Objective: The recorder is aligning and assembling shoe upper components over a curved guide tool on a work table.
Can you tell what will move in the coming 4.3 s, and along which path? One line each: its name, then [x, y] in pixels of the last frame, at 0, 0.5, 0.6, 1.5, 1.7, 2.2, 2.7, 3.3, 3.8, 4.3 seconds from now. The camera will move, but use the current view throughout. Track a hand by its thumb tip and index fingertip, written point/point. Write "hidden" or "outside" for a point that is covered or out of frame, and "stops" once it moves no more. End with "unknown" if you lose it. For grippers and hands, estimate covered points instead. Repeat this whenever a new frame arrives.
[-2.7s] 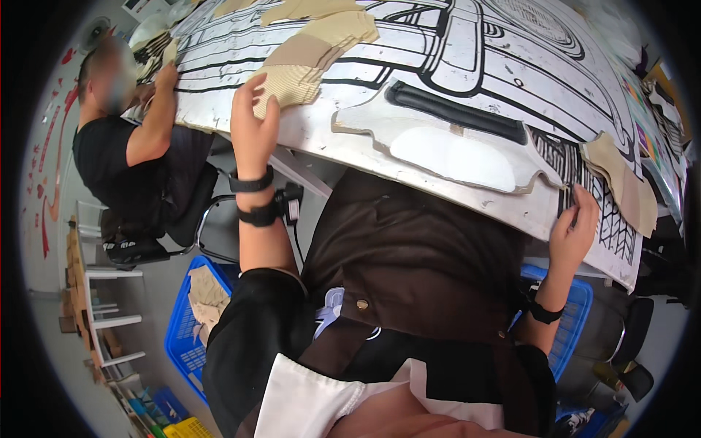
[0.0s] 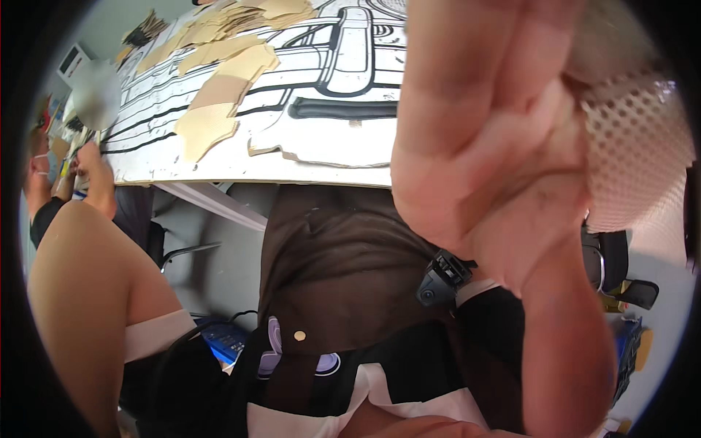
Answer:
beige mesh shoe upper with tan center panel: [635, 120] [666, 148] [656, 135] [478, 100] [389, 114] [395, 114] [405, 132] [374, 132] [375, 138] [372, 139]

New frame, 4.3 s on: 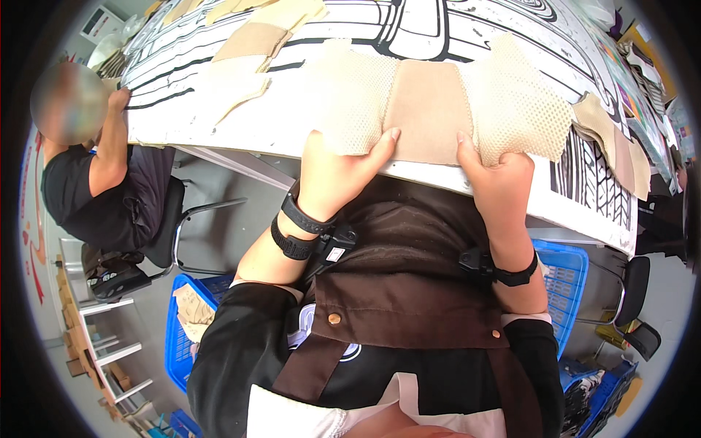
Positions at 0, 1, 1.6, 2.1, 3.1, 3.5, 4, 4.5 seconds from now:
left hand: [394, 132]/[382, 118] [398, 133]/[384, 130] [397, 140]/[380, 133] [399, 140]/[366, 152] [381, 135]/[369, 121] [364, 143]/[371, 131] [365, 143]/[370, 130] [367, 146]/[360, 137]
right hand: [462, 140]/[485, 174] [461, 138]/[482, 162] [460, 143]/[476, 149] [569, 149]/[567, 160] [418, 173]/[400, 137] [395, 170]/[396, 134] [406, 170]/[398, 157] [402, 173]/[397, 160]

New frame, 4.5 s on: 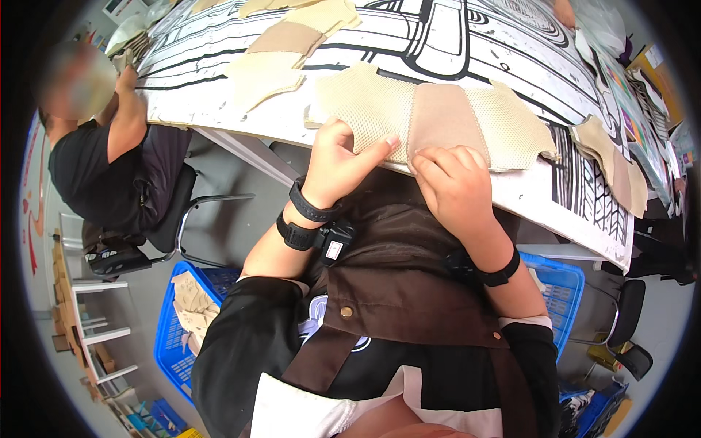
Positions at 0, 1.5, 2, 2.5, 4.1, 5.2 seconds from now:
shoe lining with white pad and black foam strip: hidden hidden hidden hidden [413, 83] [439, 85]
left hand: [392, 146]/[385, 138] [358, 151]/[339, 166] [326, 120]/[315, 125] [331, 93]/[308, 62] [368, 75]/[363, 71] [469, 169]/[479, 121]
right hand: [420, 174]/[418, 162] [410, 182]/[398, 160] [409, 184]/[398, 158] [397, 184]/[392, 154] unknown

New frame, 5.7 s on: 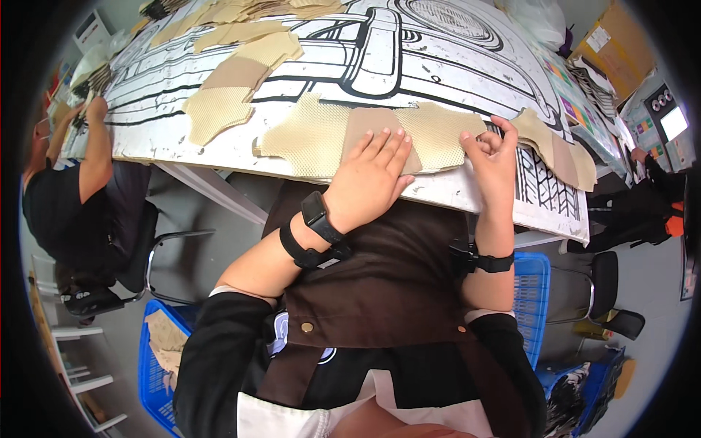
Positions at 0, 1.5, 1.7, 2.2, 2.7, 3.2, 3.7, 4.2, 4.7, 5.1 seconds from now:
shoe lining with white pad and black foam strip: [375, 103] hidden hidden [409, 170] [409, 172] hidden hidden hidden [422, 192] hidden
left hand: [408, 177]/[407, 137] [404, 180]/[388, 163] [406, 175]/[391, 164] [385, 162]/[384, 154] [385, 161]/[384, 153] [387, 184]/[397, 173] [394, 192]/[406, 171] [403, 198]/[411, 175] [407, 194]/[418, 171] [416, 187]/[420, 171]
right hand: [465, 132]/[487, 117] [412, 130]/[407, 140] [425, 144]/[426, 146] [443, 145]/[436, 134] [443, 150]/[434, 151] [442, 173]/[441, 179] [445, 180]/[439, 180] [436, 177]/[437, 180] [432, 165]/[435, 171] [438, 162]/[449, 173]

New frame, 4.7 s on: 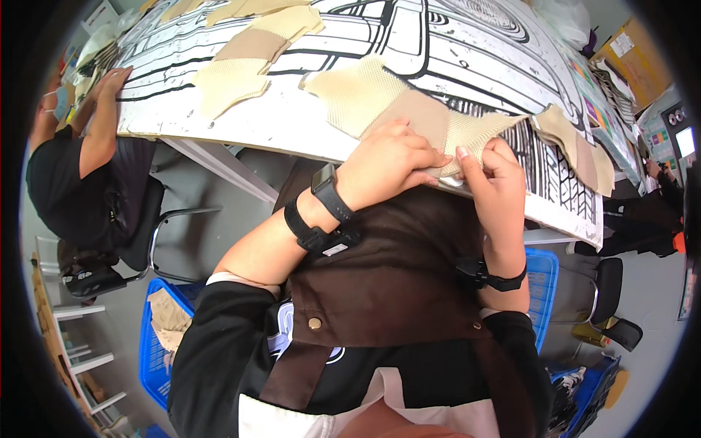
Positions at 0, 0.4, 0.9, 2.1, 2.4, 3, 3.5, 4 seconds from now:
shoe lining with white pad and black foam strip: [447, 181] hidden hidden hidden hidden [422, 102] [420, 96] [428, 95]
small white and black shoe component: hidden hidden hidden [542, 44] [542, 44] [535, 41] [528, 29] outside
left hand: [431, 182]/[443, 158] [440, 174]/[446, 158] [439, 174]/[447, 168] [450, 186]/[465, 166] [448, 187]/[464, 166] [447, 195]/[457, 179] [449, 186]/[458, 174] [452, 189]/[461, 175]
right hand: [460, 153]/[462, 160] [466, 151]/[475, 163] [477, 168]/[489, 183] [547, 112]/[569, 99] [574, 90]/[575, 84] [521, 64]/[522, 59] [537, 12]/[540, 21] unknown

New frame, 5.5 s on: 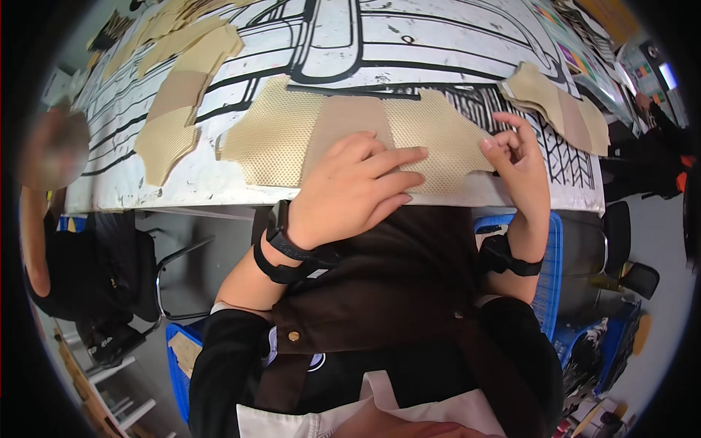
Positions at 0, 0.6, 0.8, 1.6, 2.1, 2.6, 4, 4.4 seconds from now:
beige mesh shoe upper with tan center panel: [350, 131] [350, 133] [347, 133] [347, 132] [348, 132] [349, 131] [380, 179] [412, 204]
shoe lining with white pad and black foam strip: [356, 93] [359, 93] [358, 92] [356, 93] [355, 93] [358, 91] [378, 124] [407, 164]
left hand: [402, 198]/[417, 180] [431, 207]/[447, 170] [433, 211]/[447, 169] [436, 212]/[448, 157] [435, 210]/[448, 158] [437, 209]/[449, 157] [291, 163]/[290, 107] [278, 223]/[274, 172]
right hand: [482, 143]/[492, 120] [476, 143]/[485, 136] [477, 140]/[484, 133] [451, 113]/[466, 95] [445, 103]/[462, 90] [447, 103]/[458, 94] [446, 151]/[451, 101] [520, 174]/[545, 148]

